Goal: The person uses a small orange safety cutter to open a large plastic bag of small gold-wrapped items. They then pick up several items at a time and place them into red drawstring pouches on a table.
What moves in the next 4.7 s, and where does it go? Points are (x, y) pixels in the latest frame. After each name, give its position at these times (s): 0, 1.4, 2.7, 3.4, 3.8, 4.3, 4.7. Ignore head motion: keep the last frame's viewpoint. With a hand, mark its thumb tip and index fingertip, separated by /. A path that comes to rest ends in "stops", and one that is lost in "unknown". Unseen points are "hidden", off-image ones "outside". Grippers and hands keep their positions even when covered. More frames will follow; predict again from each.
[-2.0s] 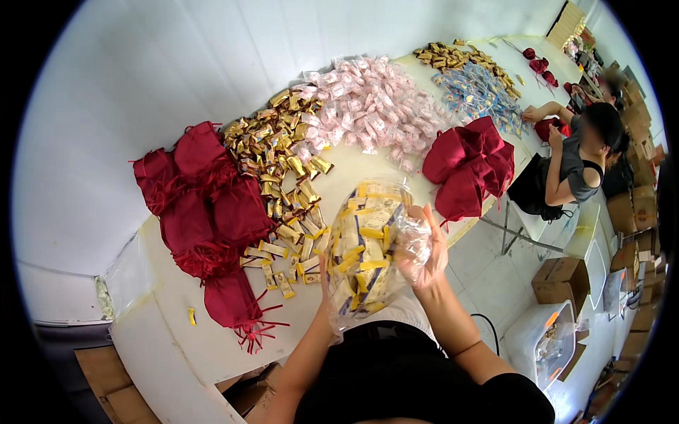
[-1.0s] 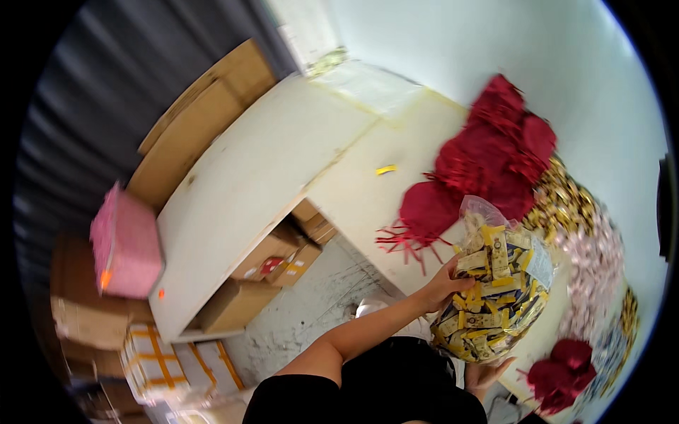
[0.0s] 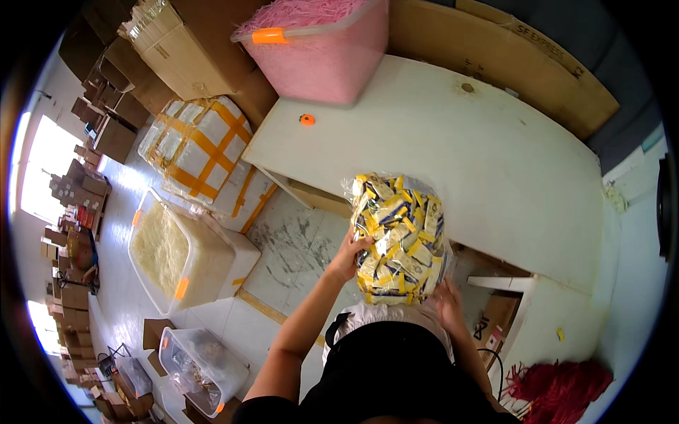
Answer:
large clear plastic candy bag: (398, 240) (368, 141) (391, 119) (399, 133) stops
small orange safety cutter: (307, 120) hidden (394, 204) (399, 195) (396, 185) stops
left hand: (372, 239)/(369, 220) (270, 163)/(276, 158) (406, 154)/(420, 151) (424, 174)/(423, 173) stops
right hand: (442, 283)/(437, 269) (298, 114)/(305, 110) (405, 195)/(408, 192) (410, 184)/(415, 190) (406, 181)/(412, 182) stops

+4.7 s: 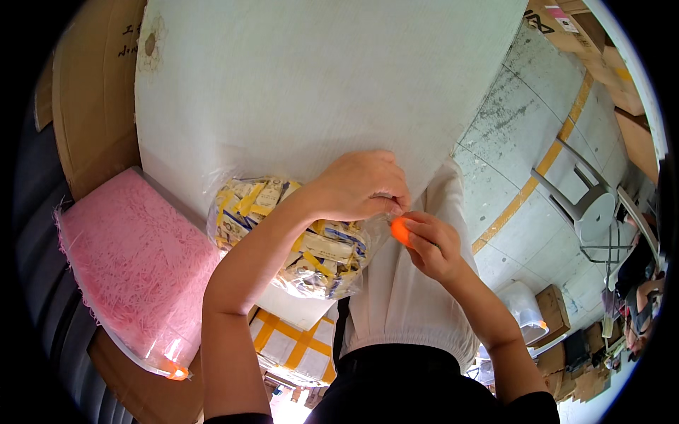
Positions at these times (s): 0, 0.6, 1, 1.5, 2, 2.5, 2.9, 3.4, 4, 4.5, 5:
large clear plastic candy bag: (291, 237) (293, 234) (292, 235) (288, 239) (276, 287) (248, 413) outside hidden hidden hidden hidden
small orange safety cutter: (403, 231) (415, 231) (429, 227) (301, 100) (319, 146) stops
left hand: (397, 212)/(396, 207) (398, 202)/(397, 201) (395, 202)/(395, 199) (392, 240)/(371, 235) (351, 328)/(346, 328) outside outside unknown
right hand: (405, 233)/(410, 233) (412, 233)/(422, 236) (422, 224)/(436, 232) (325, 113)/(306, 103) (363, 325)/(360, 328) outside outside unknown

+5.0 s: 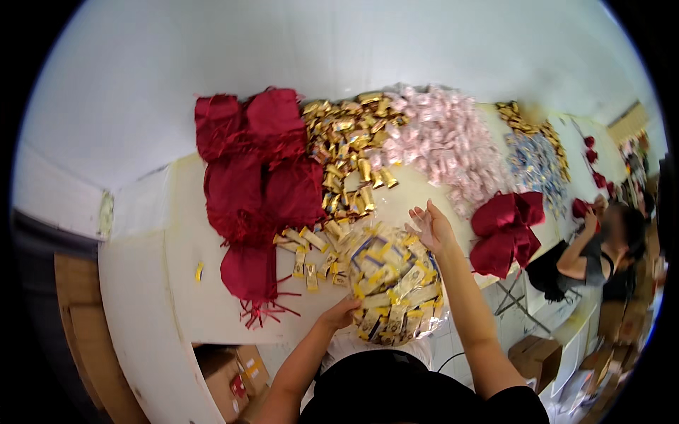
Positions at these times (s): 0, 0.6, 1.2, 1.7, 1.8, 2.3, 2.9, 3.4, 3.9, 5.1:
large clear plastic candy bag: (395, 284) (398, 279) (410, 288) (425, 286) (431, 283) (430, 239) (467, 227) (476, 197) (287, 317) (170, 405)
white paper label: hidden hidden hidden hidden hidden hidden hidden (409, 217) (416, 222) (189, 369)
left hand: (358, 300)/(371, 290) (368, 279)/(378, 280) (404, 306)/(397, 311) (438, 293)/(434, 290) (438, 284)/(435, 283) (370, 281)/(356, 272) (370, 284)/(349, 272) (399, 287)/(386, 267) (292, 371)/(284, 362) (213, 415)/(213, 414)
right hand: (429, 200)/(423, 206) (429, 264)/(431, 255) (466, 266)/(462, 272) (483, 265)/(471, 259) (474, 259)/(467, 245) (461, 212)/(452, 203) (509, 209)/(504, 209) (515, 206)/(516, 205) (418, 229)/(417, 204) (195, 375)/(188, 362)

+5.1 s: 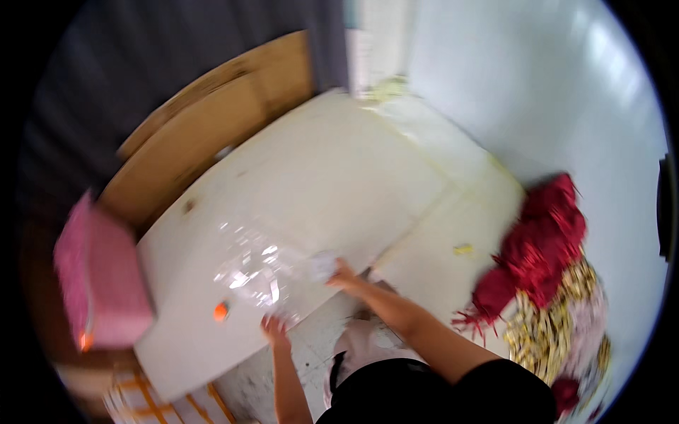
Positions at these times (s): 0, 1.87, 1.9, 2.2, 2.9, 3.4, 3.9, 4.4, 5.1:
large clear plastic candy bag: (255, 270) (306, 264) stops
red drawstring pouch: (493, 291) (521, 274) (527, 275) (535, 325) (503, 331) (527, 322) (531, 330) (539, 325) (557, 312)
handful of wrapped candies: hidden hidden hidden hidden hidden (533, 352) (544, 294) (548, 288) (584, 313)
left hand: (271, 319)/(265, 316) (523, 287)/(524, 286) (529, 287)/(530, 286) (540, 316)/(545, 310) (509, 328)/(509, 323) (532, 325)/(532, 326) (535, 331)/(539, 319) (545, 325)/(548, 316) (564, 309)/(567, 300)
right hand: (324, 277)/(329, 259) (532, 366)/(539, 361) (533, 365)/(541, 360) (543, 347)/(548, 344) (525, 357)/(533, 353) (527, 355)/(530, 355) (538, 301)/(542, 294) (543, 294)/(544, 289) (581, 315)/(586, 312)

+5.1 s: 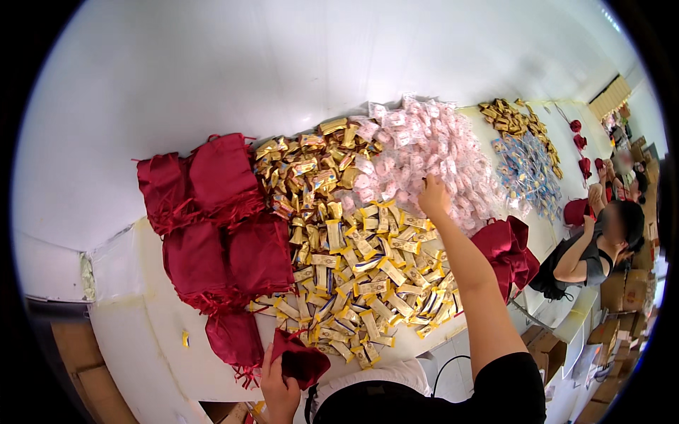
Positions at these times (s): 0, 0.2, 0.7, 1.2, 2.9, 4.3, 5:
red drawstring pouch: (299, 359) (301, 365) (306, 380) (347, 379) (530, 235) hidden hidden
red drawstring pouch: (234, 337) (234, 337) (234, 337) (234, 337) (235, 339) (305, 358) (337, 382)
bunch of filled red pouches: (507, 254) (507, 254) (507, 254) (507, 254) (534, 216) (533, 227) (533, 227)
handful of wrapped candies: (428, 184) (431, 190) (357, 393) hidden hidden hidden hidden
left hand: (285, 372)/(279, 354) (287, 381)/(282, 354) (317, 404)/(319, 374) (337, 397)/(341, 382) (271, 373)/(273, 367) (286, 415)/(283, 414) outside/(324, 422)
right hand: (424, 194)/(429, 179) (416, 195)/(427, 180) (332, 384)/(324, 382) (349, 379)/(339, 371) (522, 240)/(534, 226) (305, 394)/(308, 367) (361, 395)/(346, 388)

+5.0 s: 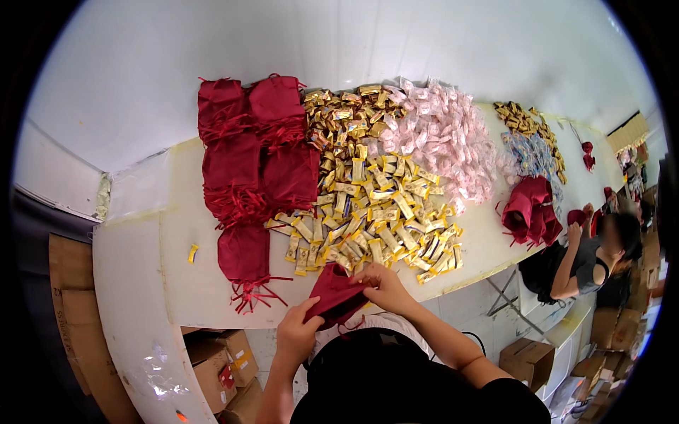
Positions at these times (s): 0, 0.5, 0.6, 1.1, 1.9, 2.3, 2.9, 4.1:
red drawstring pouch: (336, 295) (385, 223) (390, 216) (396, 189) (372, 185) (355, 186) (316, 285) (349, 281)
handful of wrapped candies: hidden (409, 213) (412, 205) (460, 161) (404, 138) (370, 135) (357, 282) hidden
left hand: (313, 321)/(319, 316) (342, 272)/(348, 256) (344, 267)/(351, 251) (350, 247)/(356, 233) (342, 253)/(346, 234) (338, 266)/(333, 239) (344, 293)/(344, 260) (343, 292)/(349, 270)
right hand: (363, 293)/(351, 280) (405, 230)/(403, 212) (407, 223)/(404, 209) (459, 171)/(458, 154) (402, 139)/(406, 138) (365, 130)/(366, 128) (344, 284)/(344, 280) (342, 285)/(348, 272)

